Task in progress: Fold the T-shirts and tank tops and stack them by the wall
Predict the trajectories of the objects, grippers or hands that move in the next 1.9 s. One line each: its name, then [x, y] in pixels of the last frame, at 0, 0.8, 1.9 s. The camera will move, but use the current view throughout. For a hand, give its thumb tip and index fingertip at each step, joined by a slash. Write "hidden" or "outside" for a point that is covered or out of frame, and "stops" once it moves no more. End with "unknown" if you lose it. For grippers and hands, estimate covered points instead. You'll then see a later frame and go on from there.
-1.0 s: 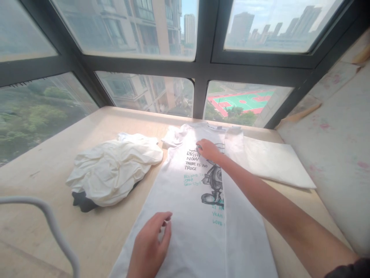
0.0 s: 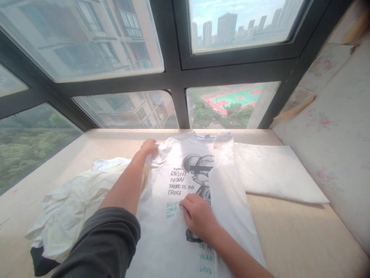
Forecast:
left hand: [160, 142]/[158, 141] [145, 142]/[144, 143] [174, 175]/[168, 164]

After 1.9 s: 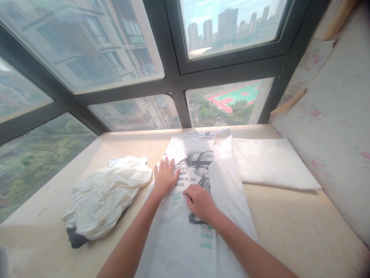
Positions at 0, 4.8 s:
white T-shirt with cartoon print: [195, 205] outside
left hand: [178, 169]/[173, 160] outside
right hand: [189, 196]/[184, 198] outside

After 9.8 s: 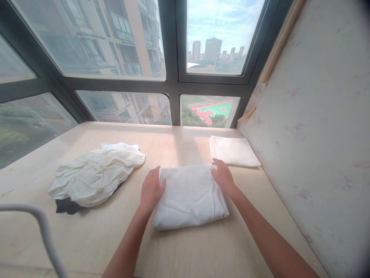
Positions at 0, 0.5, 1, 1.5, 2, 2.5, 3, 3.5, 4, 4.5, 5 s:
white T-shirt with cartoon print: [188, 196] [189, 197] [190, 196] [190, 194] [190, 193] [190, 194] [189, 193] [191, 195] [189, 206] [190, 212] [230, 138]
left hand: [166, 179]/[163, 168] [178, 186]/[174, 174] [177, 195]/[176, 185] [187, 221]/[185, 199] [187, 220]/[185, 199] [187, 220]/[185, 200] [187, 220]/[185, 200] [178, 214]/[176, 199] [156, 212]/[159, 209] [165, 203]/[162, 199] [207, 137]/[206, 134]
right hand: [213, 170]/[210, 160] [202, 182]/[199, 172] [233, 215]/[229, 218] [229, 215]/[227, 214] [231, 211]/[228, 212] [233, 211]/[229, 212] [235, 208]/[230, 209] [233, 200]/[232, 191] [218, 196]/[214, 190] [218, 195]/[212, 187] [258, 135]/[255, 129]

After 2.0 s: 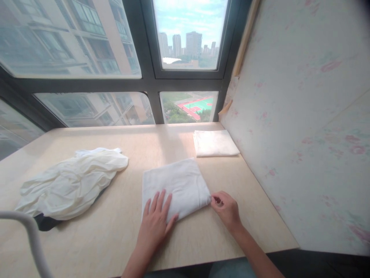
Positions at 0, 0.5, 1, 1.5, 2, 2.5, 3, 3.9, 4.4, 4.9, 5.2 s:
white T-shirt with cartoon print: [175, 189] [175, 190] [175, 189] [176, 191] [175, 201] [176, 206] [209, 133] [213, 142] [217, 144] stops
plain cream T-shirt: [71, 186] [71, 186] [71, 186] [71, 186] [71, 186] [71, 186] [71, 186] [71, 186] [71, 186] [103, 194] [121, 198]
left hand: [175, 215]/[172, 196] [175, 215]/[172, 196] [175, 215]/[172, 196] [165, 211]/[163, 197] [142, 213]/[146, 210] [151, 203]/[149, 199] [187, 134]/[187, 131] [193, 151]/[194, 146] [135, 172]/[131, 165] unknown
right hand: [215, 199]/[212, 200] [216, 199]/[213, 200] [218, 196]/[214, 197] [216, 189]/[216, 181] [202, 187]/[199, 182] [202, 186]/[197, 180] [233, 127]/[230, 121] [230, 152]/[231, 147] [223, 177]/[221, 172] [219, 177]/[216, 175] [220, 177]/[216, 174]

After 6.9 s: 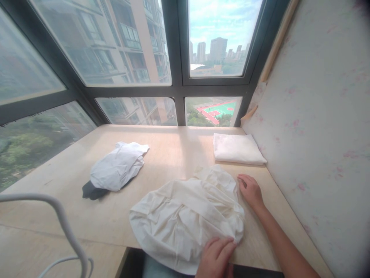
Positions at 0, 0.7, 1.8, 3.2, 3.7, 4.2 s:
plain cream T-shirt: [191, 216] [193, 219] [194, 217] [210, 208] [156, 81] [182, 168]
left hand: [230, 265]/[237, 245] [164, 202]/[166, 193] [205, 217]/[211, 207] [135, 172]/[135, 170] unknown
right hand: [242, 182]/[237, 179] [241, 183]/[237, 180] [214, 211]/[208, 206] [289, 175]/[283, 172] outside [269, 181]/[264, 175]

